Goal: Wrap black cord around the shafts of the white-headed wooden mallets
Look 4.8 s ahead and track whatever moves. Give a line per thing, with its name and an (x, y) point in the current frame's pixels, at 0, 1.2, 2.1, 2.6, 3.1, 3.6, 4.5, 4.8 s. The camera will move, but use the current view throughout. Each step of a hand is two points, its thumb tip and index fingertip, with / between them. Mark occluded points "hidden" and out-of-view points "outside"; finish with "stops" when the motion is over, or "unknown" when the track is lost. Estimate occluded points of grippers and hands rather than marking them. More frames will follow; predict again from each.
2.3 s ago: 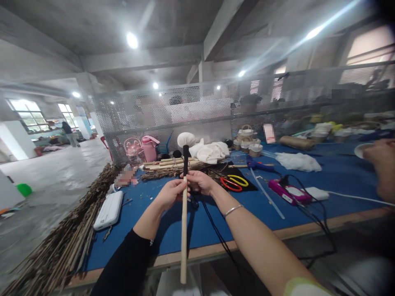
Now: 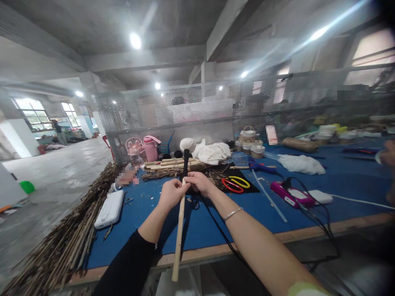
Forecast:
left hand: (190, 184)/(182, 191) (188, 179)/(188, 188) (192, 185)/(188, 187) (189, 183)/(187, 188) (187, 182)/(187, 185) (189, 183)/(189, 189) (189, 183)/(190, 190) (191, 186)/(185, 190)

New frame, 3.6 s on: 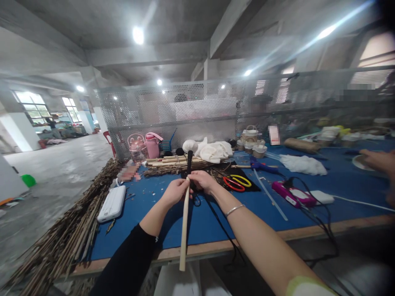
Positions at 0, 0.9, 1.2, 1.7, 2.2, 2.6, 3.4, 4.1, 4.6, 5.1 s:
white-headed wooden mallet: (187, 196) (189, 195) (188, 195) (187, 194) (184, 194) (186, 193) (185, 192) (168, 195) stops
black cord: (209, 203) (207, 203) (207, 203) (208, 203) (208, 203) (208, 203) (206, 202) (199, 199) (194, 208) (189, 217)
left hand: (191, 180)/(191, 186) (191, 180)/(192, 187) (193, 183)/(187, 187) (192, 180)/(192, 186) (189, 178)/(188, 186) (190, 178)/(191, 184) (189, 177)/(190, 184) (175, 170)/(177, 177) stops
right hand: (187, 176)/(191, 180) (186, 176)/(190, 181) (185, 177)/(189, 181) (186, 176)/(190, 180) (186, 176)/(190, 179) (187, 176)/(190, 179) (187, 176)/(190, 177) (193, 193)/(190, 187) unknown

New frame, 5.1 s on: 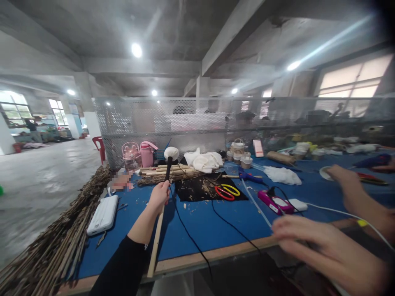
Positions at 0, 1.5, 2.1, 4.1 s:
white-headed wooden mallet: (162, 207) (162, 191) (164, 191) (163, 207)
black cord: (184, 225) (176, 222) (177, 217) (191, 236)
right hand: (263, 219)/(272, 229) (179, 161)/(178, 158) (182, 166)/(183, 166) (269, 272)/(245, 244)

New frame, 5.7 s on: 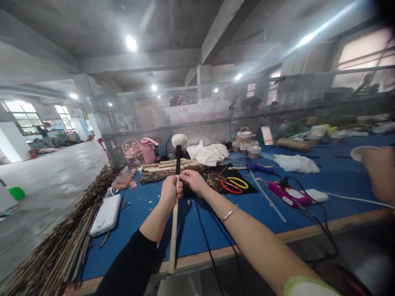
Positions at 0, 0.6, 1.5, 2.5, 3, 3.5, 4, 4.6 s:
white-headed wooden mallet: (177, 196) (185, 198) stops
black cord: (197, 207) (202, 208) (205, 208) stops
left hand: (178, 177)/(178, 180) (186, 180)/(186, 185) (190, 182)/(187, 186) (189, 183)/(184, 190) (189, 180)/(192, 187) (189, 182)/(188, 186) (189, 182)/(188, 185) (189, 180)/(189, 183)

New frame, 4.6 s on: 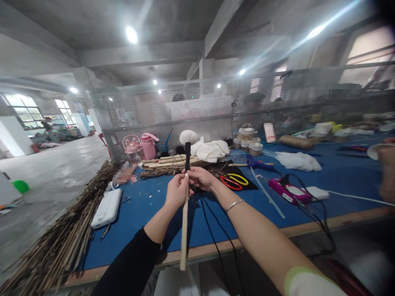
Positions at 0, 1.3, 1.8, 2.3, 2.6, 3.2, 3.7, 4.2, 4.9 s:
left hand: (189, 176)/(189, 179) (191, 183)/(186, 186) (190, 176)/(191, 185) (194, 184)/(186, 187) (194, 181)/(189, 185) (194, 185)/(186, 189) (193, 184)/(189, 189) (193, 184)/(186, 190) (194, 187)/(185, 191)
right hand: (186, 173)/(186, 175) (183, 177)/(187, 181) (186, 174)/(189, 177) (183, 179)/(189, 181) (185, 177)/(187, 179) (183, 180)/(191, 182) stops

